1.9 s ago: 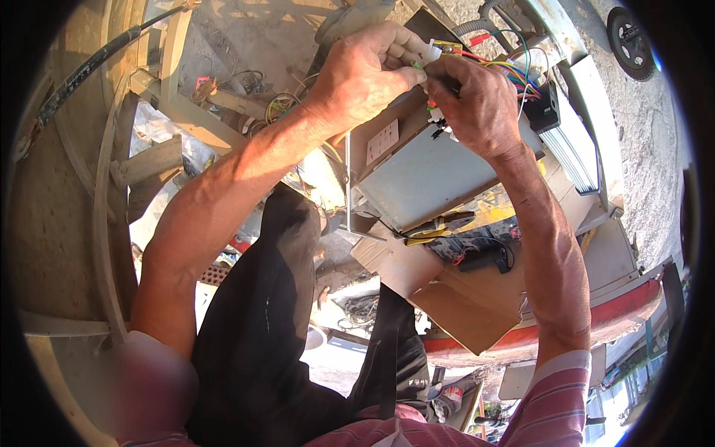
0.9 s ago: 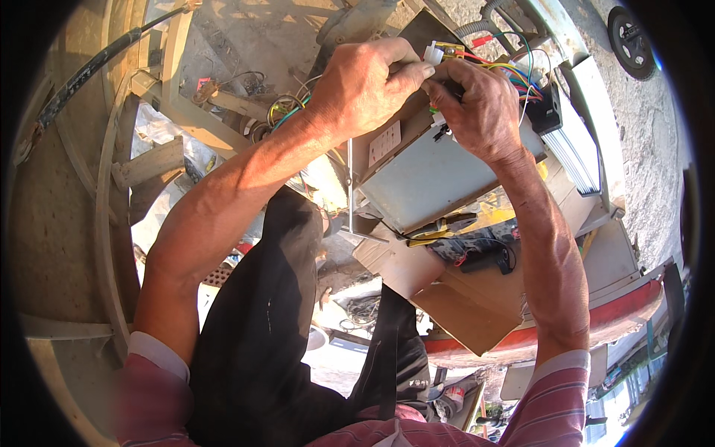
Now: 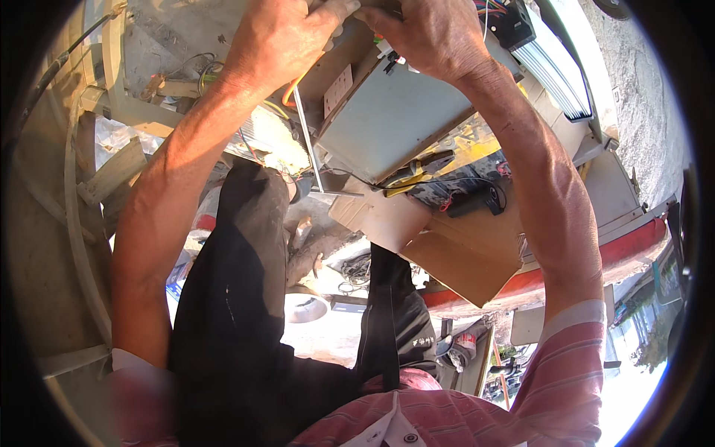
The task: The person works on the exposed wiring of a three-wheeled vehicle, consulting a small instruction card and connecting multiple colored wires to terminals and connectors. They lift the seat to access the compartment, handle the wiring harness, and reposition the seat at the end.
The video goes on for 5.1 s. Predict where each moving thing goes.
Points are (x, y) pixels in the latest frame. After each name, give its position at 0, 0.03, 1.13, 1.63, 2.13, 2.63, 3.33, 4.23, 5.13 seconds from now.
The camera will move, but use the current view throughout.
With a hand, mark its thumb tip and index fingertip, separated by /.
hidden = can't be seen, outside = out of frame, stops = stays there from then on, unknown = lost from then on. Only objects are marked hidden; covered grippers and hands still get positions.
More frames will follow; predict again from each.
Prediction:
multicolored wiring harness with connectors: (355, 16) (357, 16) (369, 14) (376, 14) (357, 13) (297, 15) (300, 37) (266, 52) (268, 51)
left hand: (340, 15)/(335, 23) (343, 12)/(337, 20) (356, 18)/(364, 1) (364, 21)/(364, 7) (352, 22)/(348, 9) (272, 18)/(280, 8) (283, 33)/(286, 24) (185, 71)/(184, 56) (187, 80)/(182, 65)
right hand: (372, 14)/(382, 13) (373, 15)/(382, 13) (377, 20)/(380, 12) (387, 27)/(381, 6) (454, 97)/(440, 60) (500, 221)/(514, 203) (530, 259)/(541, 253) (517, 241)/(524, 242) (513, 229)/(517, 229)

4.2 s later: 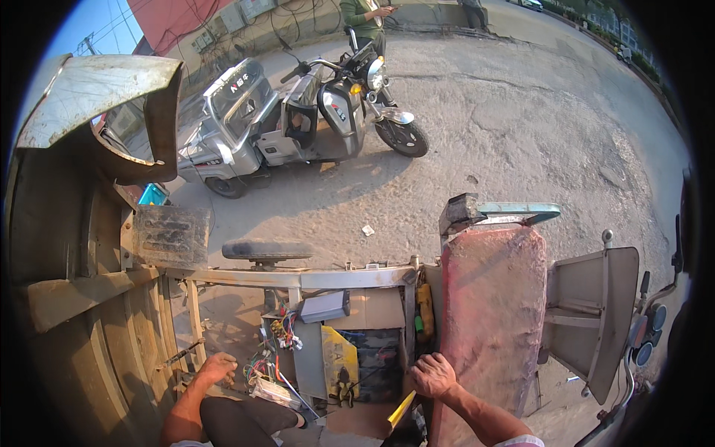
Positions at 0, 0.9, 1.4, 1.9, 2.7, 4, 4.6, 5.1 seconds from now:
left hand: (235, 365)/(234, 362) (237, 368)/(235, 365) (235, 373)/(233, 371) (241, 366)/(240, 363) (243, 368)/(241, 366) (240, 377)/(239, 377) stops

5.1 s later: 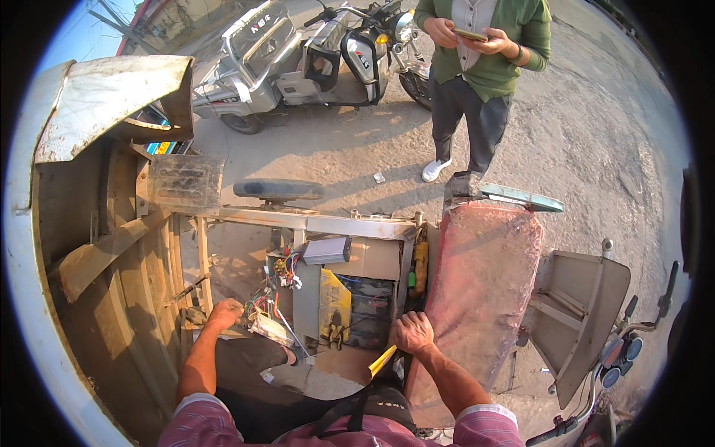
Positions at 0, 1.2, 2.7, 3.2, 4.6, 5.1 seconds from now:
left hand: (241, 311)/(241, 309) (244, 307)/(243, 305) (289, 352)/(289, 345) (276, 414)/(276, 409) (254, 372)/(259, 371) (277, 312)/(281, 322)
right hand: (396, 328)/(400, 328) (396, 328)/(400, 325) (400, 321)/(405, 320) (403, 324)/(409, 321) (435, 426)/(436, 423) (431, 442)/(439, 436)

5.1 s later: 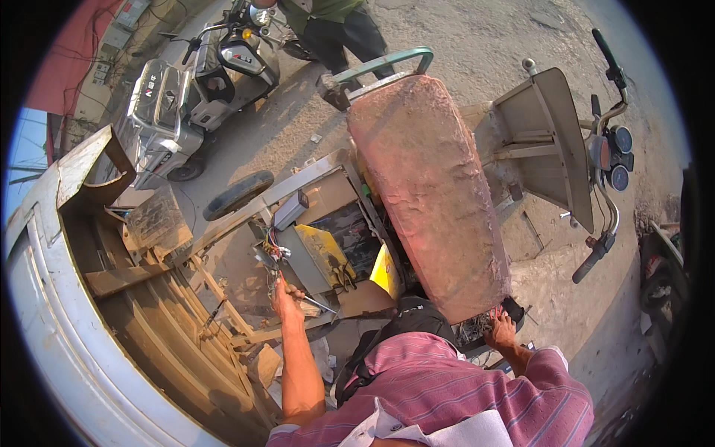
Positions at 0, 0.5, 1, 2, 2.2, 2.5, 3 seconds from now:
left hand: (277, 280)/(285, 287) (332, 266)/(334, 267) (407, 264)/(405, 261) (430, 263)/(434, 245) (429, 263)/(433, 245) stops
right hand: (489, 331)/(493, 321) (511, 315)/(522, 320) stops

